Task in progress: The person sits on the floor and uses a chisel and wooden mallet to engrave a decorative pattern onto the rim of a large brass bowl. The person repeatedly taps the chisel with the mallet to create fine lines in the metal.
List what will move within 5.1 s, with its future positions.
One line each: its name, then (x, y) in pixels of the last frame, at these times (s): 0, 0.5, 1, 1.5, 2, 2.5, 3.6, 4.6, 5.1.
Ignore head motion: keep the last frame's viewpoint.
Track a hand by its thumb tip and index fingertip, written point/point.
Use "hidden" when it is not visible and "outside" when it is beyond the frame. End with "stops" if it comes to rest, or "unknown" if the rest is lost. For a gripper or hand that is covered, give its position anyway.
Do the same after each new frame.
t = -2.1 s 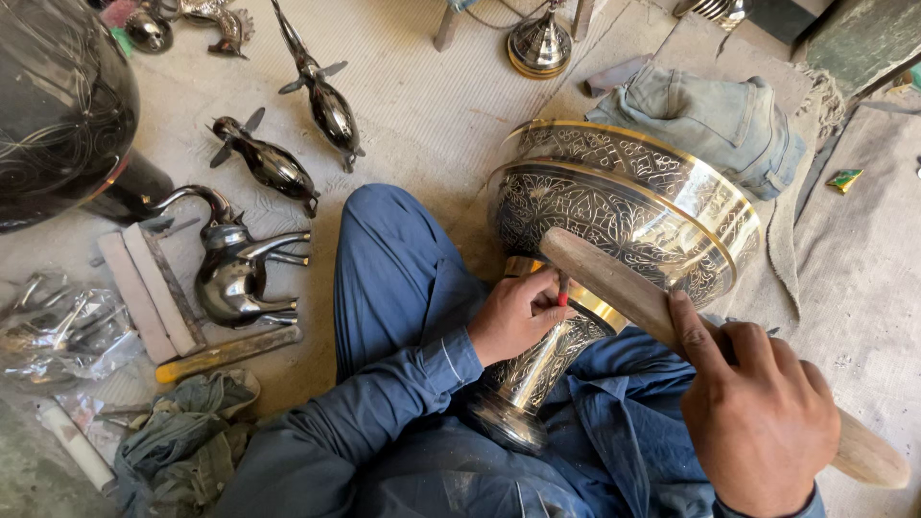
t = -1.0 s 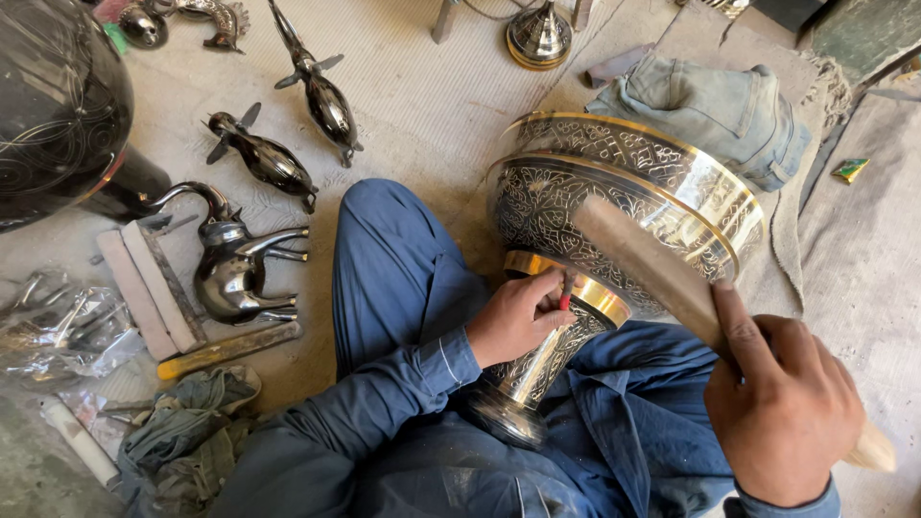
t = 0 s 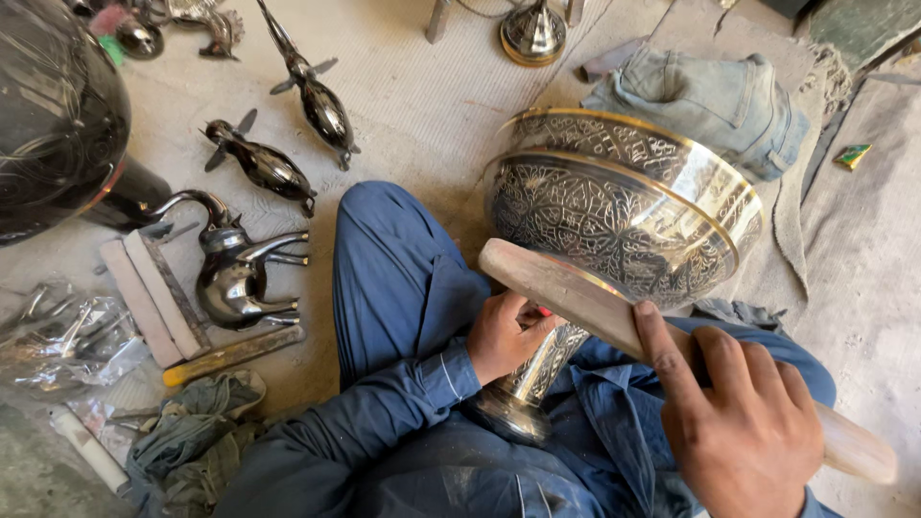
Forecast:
wooden mallet stick: (684, 357) (692, 370) (722, 361) (731, 378) (717, 406) (718, 364) (706, 347) (728, 380) (727, 404)
small red-handled chisel: (544, 311) (553, 306) (562, 301) (602, 308) (613, 319) (576, 291) (555, 300) (587, 307) (604, 319)
left hand: (561, 321)/(547, 297) (552, 323)/(542, 304) (574, 318)/(562, 301) (598, 327)/(615, 296) (595, 339)/(624, 315) (581, 312)/(576, 286) (569, 319)/(551, 304) (585, 329)/(594, 297) (594, 340)/(618, 310)
right hand: (689, 367)/(647, 302) (711, 371)/(658, 315) (742, 356)/(702, 305) (751, 422)/(744, 361) (720, 443)/(739, 391) (723, 394)/(739, 349) (717, 355)/(697, 298) (734, 399)/(728, 344) (714, 421)/(750, 383)

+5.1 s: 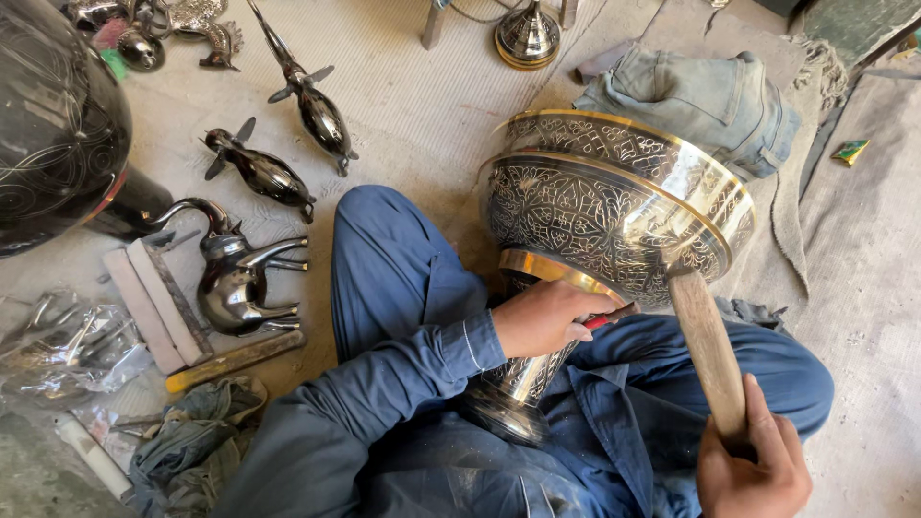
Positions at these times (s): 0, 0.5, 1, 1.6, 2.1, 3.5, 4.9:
wooden mallet stick: (727, 403) (709, 404) (702, 357) (694, 343) (734, 367) (664, 383) (686, 395)
small red-handled chisel: (602, 319) (610, 331) (559, 298) (550, 304) (582, 306) (547, 75) (619, 317)
left hand: (592, 340)/(615, 310) (590, 351)/(619, 327) (567, 319)/(562, 293) (565, 319)/(551, 304) (581, 322)/(586, 293) (560, 78)/(560, 93) (595, 334)/(643, 311)
right hand: (714, 420)/(749, 382) (701, 428)/(732, 388) (715, 386)/(723, 338) (708, 342)/(665, 289) (742, 364)/(723, 321) (629, 390)/(628, 371) (632, 437)/(702, 405)

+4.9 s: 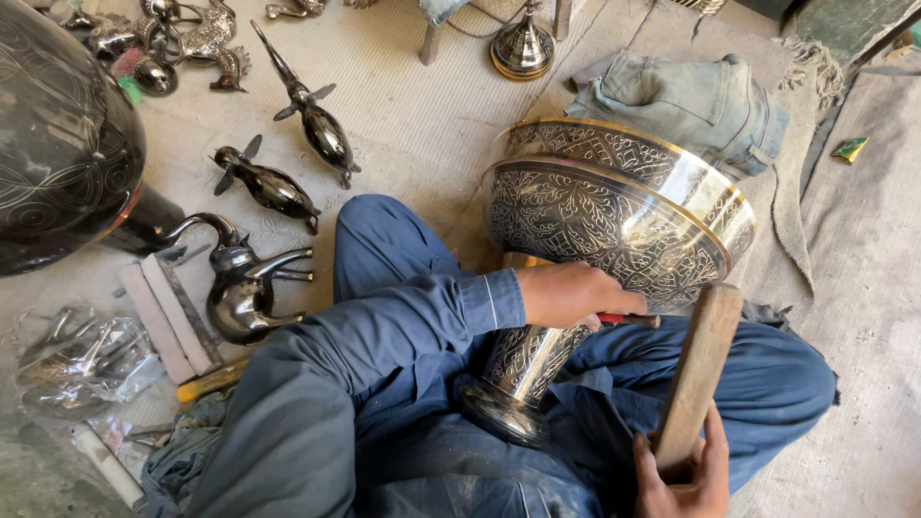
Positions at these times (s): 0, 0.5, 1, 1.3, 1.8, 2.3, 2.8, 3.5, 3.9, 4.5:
wooden mallet stick: (691, 396) (686, 402) (701, 403) (708, 396) (701, 397) (715, 393) (711, 393) (692, 400) (690, 395) (716, 383)
left hand: (595, 336)/(642, 311) (598, 336)/(645, 309) (600, 334)/(642, 310) (600, 333)/(639, 307) (600, 331)/(636, 299) (601, 332)/(640, 298) (607, 333)/(644, 303) (597, 333)/(631, 302) (594, 333)/(625, 306) (584, 336)/(619, 305)
right hand: (638, 440)/(707, 405) (657, 440)/(717, 403) (673, 444)/(728, 398) (671, 442)/(732, 396) (675, 438)/(734, 395) (668, 438)/(741, 401) (678, 441)/(727, 393) (679, 444)/(735, 397) (676, 438)/(727, 386) (677, 427)/(724, 379)

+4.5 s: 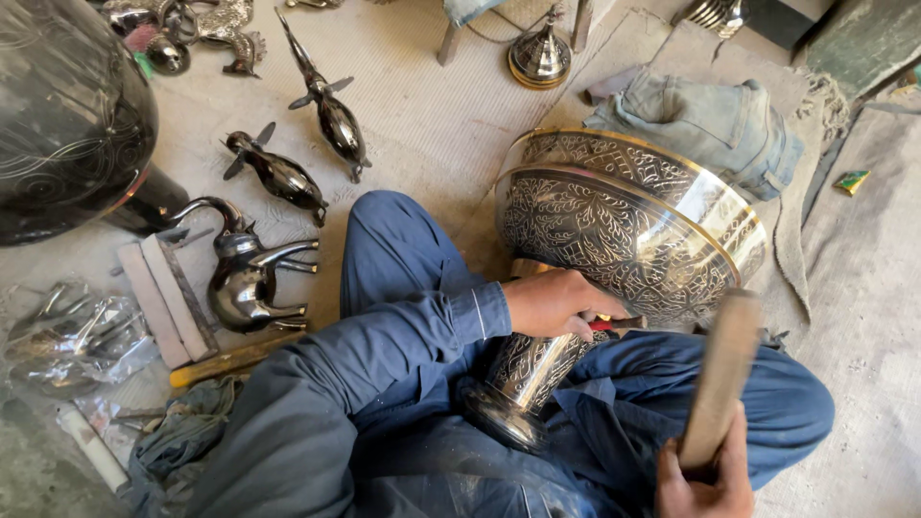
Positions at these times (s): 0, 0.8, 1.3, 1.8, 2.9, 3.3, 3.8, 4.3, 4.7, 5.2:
wooden mallet stick: (715, 403) (683, 395) (709, 381) (688, 341) (675, 316) (652, 326) (654, 343) (675, 376) (685, 402) (704, 423)
small red-handled chisel: (607, 325) (598, 324) (593, 318) (548, 284) (543, 310) (552, 308) (564, 306) (578, 303) (620, 328) (630, 334)
left hand: (586, 347)/(623, 319) (584, 343)/(615, 311) (578, 340)/(605, 307) (563, 302)/(550, 284) (561, 319)/(547, 307) (557, 325)/(550, 307) (551, 331)/(543, 314) (585, 318)/(584, 301) (610, 346)/(645, 321) (608, 349)/(660, 333)
right hand: (673, 444)/(724, 399) (670, 435)/(708, 376) (686, 432)/(725, 375) (680, 374)/(704, 317) (640, 314)/(576, 250) (626, 327)/(569, 273) (636, 349)/(576, 299) (663, 421)/(704, 366) (665, 438)/(718, 401) (685, 456)/(733, 423)

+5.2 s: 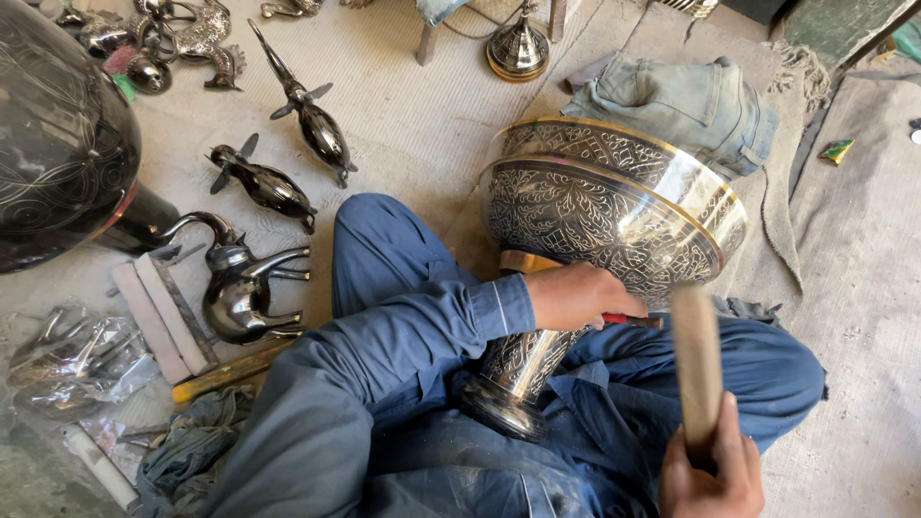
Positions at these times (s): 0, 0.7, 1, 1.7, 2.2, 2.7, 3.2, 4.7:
wooden mallet stick: (701, 400) (708, 380) (716, 358) (691, 360) (718, 364) (715, 388) (703, 405) (718, 389)
small red-handled chisel: (622, 318) (613, 306) (582, 291) (555, 302) (582, 298) (626, 319) (634, 321) (622, 319)
left hand: (601, 334)/(651, 315) (601, 322)/(627, 299) (589, 308)/(593, 280) (570, 312)/(552, 301) (590, 314)/(588, 289) (602, 332)/(631, 314) (607, 332)/(657, 317) (600, 332)/(632, 316)
right hand: (685, 434)/(729, 398) (694, 416)/(736, 370) (725, 384)/(730, 327) (717, 365)/(675, 309) (739, 374)/(716, 323) (695, 431)/(739, 392) (656, 440)/(722, 407) (671, 426)/(732, 393)

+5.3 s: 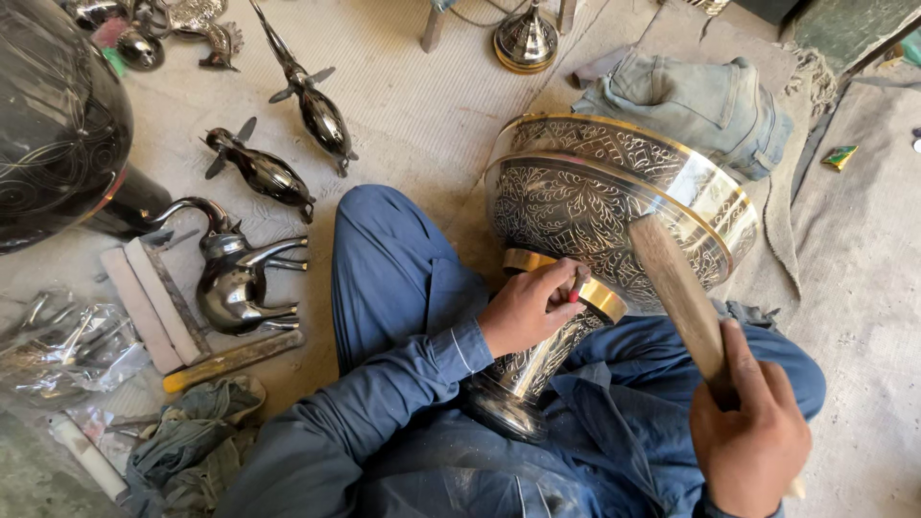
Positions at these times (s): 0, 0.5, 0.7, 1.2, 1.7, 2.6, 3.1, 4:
wooden mallet stick: (709, 350) (721, 348) (723, 366) (722, 378) (696, 385) (700, 368) (725, 344) (692, 364)
small red-handled chisel: (576, 291) (577, 293) (585, 298) (623, 317) (616, 318) (608, 305) (577, 289) (539, 318)
left hand: (582, 308)/(580, 270) (584, 310)/(587, 276) (588, 313)/(595, 274) (605, 333)/(628, 314) (599, 336)/(629, 310) (598, 318)/(628, 291) (581, 307)/(585, 267) (556, 318)/(551, 302)
right hand: (713, 383)/(733, 328) (727, 381)/(741, 320) (731, 392)/(726, 334) (698, 426)/(739, 385) (686, 429)/(719, 379) (711, 405)/(742, 362) (735, 357)/(719, 303) (685, 360)/(637, 302)

